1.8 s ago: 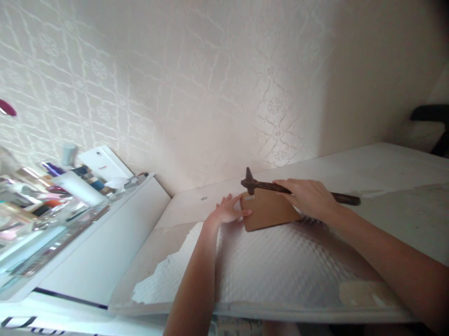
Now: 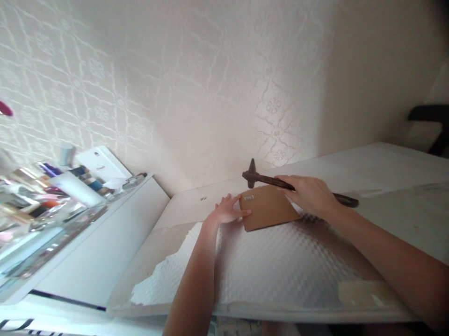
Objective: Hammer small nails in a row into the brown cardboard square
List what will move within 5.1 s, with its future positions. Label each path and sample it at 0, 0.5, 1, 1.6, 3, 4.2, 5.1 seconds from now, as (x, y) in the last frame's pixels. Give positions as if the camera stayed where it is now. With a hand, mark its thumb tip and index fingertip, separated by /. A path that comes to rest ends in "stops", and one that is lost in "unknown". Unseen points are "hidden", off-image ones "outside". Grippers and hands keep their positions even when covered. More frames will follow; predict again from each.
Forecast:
hammer with dark wooden handle: (283, 184) (282, 183) (293, 173) (310, 181) (318, 190) stops
small metal nail: hidden hidden hidden hidden (207, 200) (253, 200) (253, 200)
right hand: (281, 188)/(275, 179) (280, 187)/(274, 179) (288, 177)/(286, 169) (305, 182)/(310, 180) (271, 205)/(266, 192) (267, 215)/(264, 202) (267, 215)/(263, 203)

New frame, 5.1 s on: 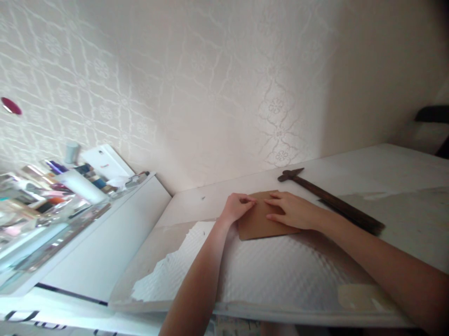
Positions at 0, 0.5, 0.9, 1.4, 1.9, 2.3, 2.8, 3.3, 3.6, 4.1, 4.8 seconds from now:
hammer with dark wooden handle: (319, 192) (320, 192) (321, 190) (298, 182) (285, 189) stops
left hand: (254, 202)/(257, 202) (253, 203)/(257, 202) (253, 196)/(257, 202) (248, 203)/(245, 195) (254, 221)/(246, 197) unknown
right hand: (268, 216)/(264, 203) (303, 188)/(299, 181) (311, 188)/(309, 173) (298, 183)/(285, 171) (287, 191)/(270, 185) (288, 191)/(270, 186) (287, 191)/(271, 186) (288, 188)/(273, 181) stops

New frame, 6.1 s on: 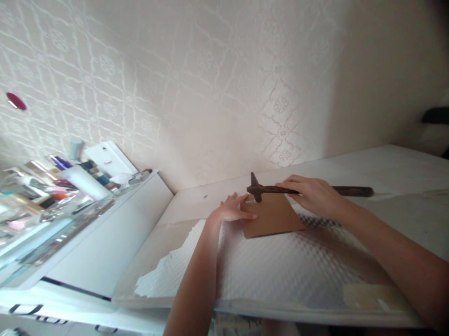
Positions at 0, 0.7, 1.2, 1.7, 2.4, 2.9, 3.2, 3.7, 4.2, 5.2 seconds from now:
hammer with dark wooden handle: (290, 190) (290, 189) (288, 189) (290, 187) (307, 179) (317, 183) (318, 185) (326, 191) stops
right hand: (291, 190)/(273, 186) (291, 190)/(274, 185) (289, 191)/(272, 186) (291, 188)/(275, 183) (305, 181)/(297, 172) (315, 184)/(313, 175) (306, 182)/(306, 172) (273, 210)/(268, 196) stops

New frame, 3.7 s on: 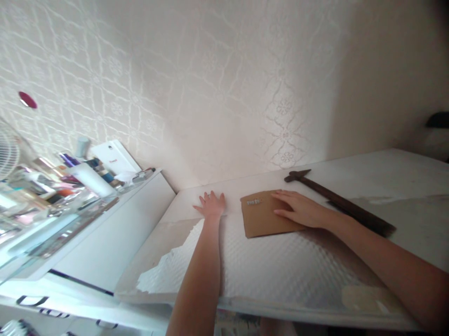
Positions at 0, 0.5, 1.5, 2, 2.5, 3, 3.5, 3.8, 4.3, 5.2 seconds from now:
hammer with dark wooden handle: (328, 194) (328, 194) (328, 194) (328, 194) (328, 194) (328, 194) (328, 193) (325, 189) (294, 188) (294, 189)
small metal nail: hidden hidden (215, 198) (245, 192) (260, 197) (261, 200) stops
left hand: (222, 194)/(212, 192) (213, 201)/(216, 196) (214, 200)/(215, 200) (244, 191)/(246, 192) (260, 198)/(262, 199) (260, 200)/(264, 201) (260, 200)/(264, 201) (258, 197)/(263, 200) (253, 196)/(261, 195) (254, 197)/(260, 194)
right hand: (274, 211)/(270, 198) (276, 211)/(272, 199) (275, 212)/(272, 200) (275, 213)/(270, 202) (275, 213)/(270, 201) (275, 213)/(271, 202) (315, 188)/(313, 182) (318, 187)/(315, 173) (295, 191)/(278, 183) (293, 191)/(277, 185)

